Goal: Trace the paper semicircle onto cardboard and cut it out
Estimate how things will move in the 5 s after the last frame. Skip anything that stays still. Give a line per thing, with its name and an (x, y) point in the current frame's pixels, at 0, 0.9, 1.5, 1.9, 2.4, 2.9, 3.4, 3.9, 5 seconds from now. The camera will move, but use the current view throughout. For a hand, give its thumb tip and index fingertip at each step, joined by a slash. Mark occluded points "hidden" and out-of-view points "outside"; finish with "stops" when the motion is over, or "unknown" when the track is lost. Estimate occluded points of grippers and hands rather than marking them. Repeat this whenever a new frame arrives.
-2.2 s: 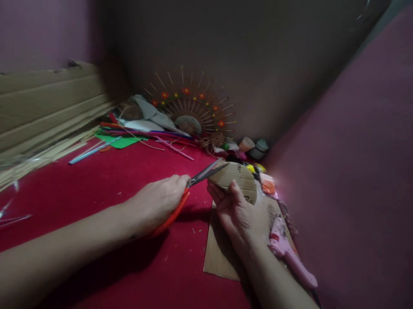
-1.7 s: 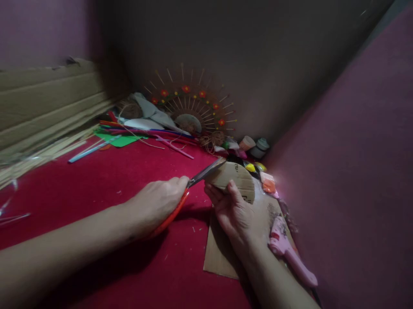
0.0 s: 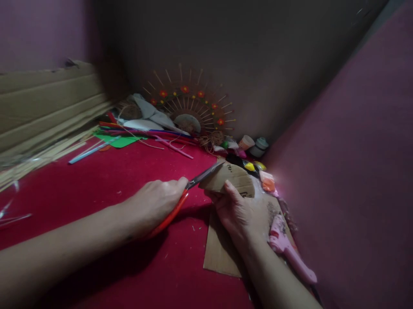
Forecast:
cardboard semicircle: (229, 179) (228, 183) (229, 183) (229, 183) (227, 184) (228, 184) (228, 186) (226, 185) (224, 187)
left hand: (173, 206)/(179, 197) (176, 202)/(184, 196) (181, 197)/(186, 189) (182, 198)/(189, 190) (177, 200)/(184, 195) (181, 195)/(190, 180) (183, 201)/(190, 195) (183, 199)/(187, 197) (185, 201)/(190, 189)
right hand: (224, 180)/(226, 173) (221, 184)/(221, 175) (223, 184)/(225, 173) (224, 184)/(225, 174) (222, 184)/(223, 175) (224, 187)/(228, 174) (224, 189)/(228, 173) (221, 188)/(224, 173) (219, 191)/(223, 178)

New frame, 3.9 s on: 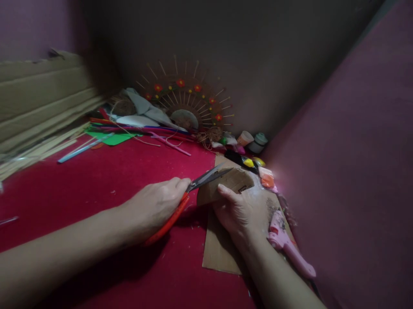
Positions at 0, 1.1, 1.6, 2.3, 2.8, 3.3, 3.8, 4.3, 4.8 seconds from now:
scissors with red and yellow handles: (190, 187) (187, 181) (185, 177) (191, 188) (192, 192) (188, 193) (186, 193) (186, 177) (188, 189)
cardboard semicircle: (225, 183) (222, 185) (234, 198) (230, 193) (222, 189) stops
left hand: (181, 197)/(185, 195) (182, 200)/(187, 187) (180, 192)/(187, 180) (182, 206)/(193, 186) (179, 204)/(188, 196) (168, 215)/(179, 203) (168, 213)/(175, 202) (182, 198)/(189, 180) (176, 199)/(183, 197)
right hand: (219, 185)/(222, 170) (217, 189)/(221, 175) (232, 183)/(224, 178) (230, 182)/(231, 180) (229, 183)/(233, 174) (229, 182)/(234, 173) (228, 183)/(231, 172) stops

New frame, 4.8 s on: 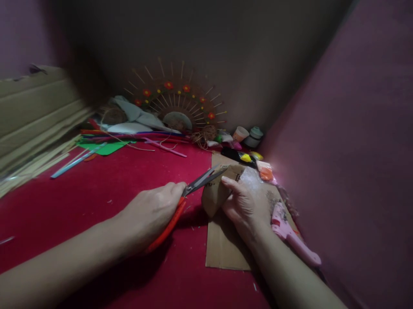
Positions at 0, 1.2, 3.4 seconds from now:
left hand: (175, 202)/(182, 200) (170, 214)/(176, 204) (172, 203)/(177, 204)
right hand: (223, 180)/(226, 167) (220, 180)/(222, 167) (216, 180)/(217, 173)

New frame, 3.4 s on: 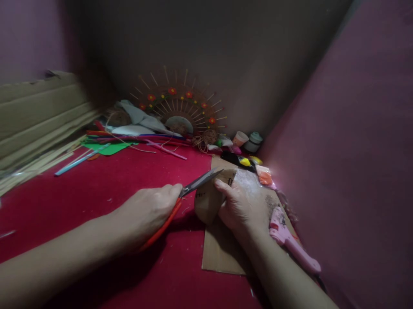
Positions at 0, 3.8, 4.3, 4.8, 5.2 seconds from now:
scissors with red and yellow handles: (182, 194) (180, 190) (178, 193) (177, 195) (169, 175)
cardboard semicircle: (212, 194) (210, 209) (207, 212) (207, 214) (209, 205)
left hand: (171, 204)/(176, 205) (169, 200)/(180, 191) unknown
right hand: (215, 180)/(216, 174) (205, 199)/(203, 191) (200, 201)/(195, 190) (198, 203)/(195, 193) (205, 193)/(202, 190)

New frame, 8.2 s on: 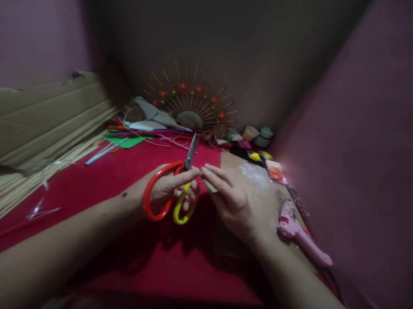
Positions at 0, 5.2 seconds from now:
right hand: (211, 190)/(199, 171) (230, 170)/(231, 172)

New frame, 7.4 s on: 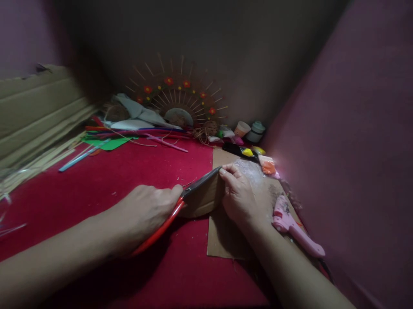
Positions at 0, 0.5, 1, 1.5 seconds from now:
scissors with red and yellow handles: (183, 195) (183, 195) (183, 195) (176, 177)

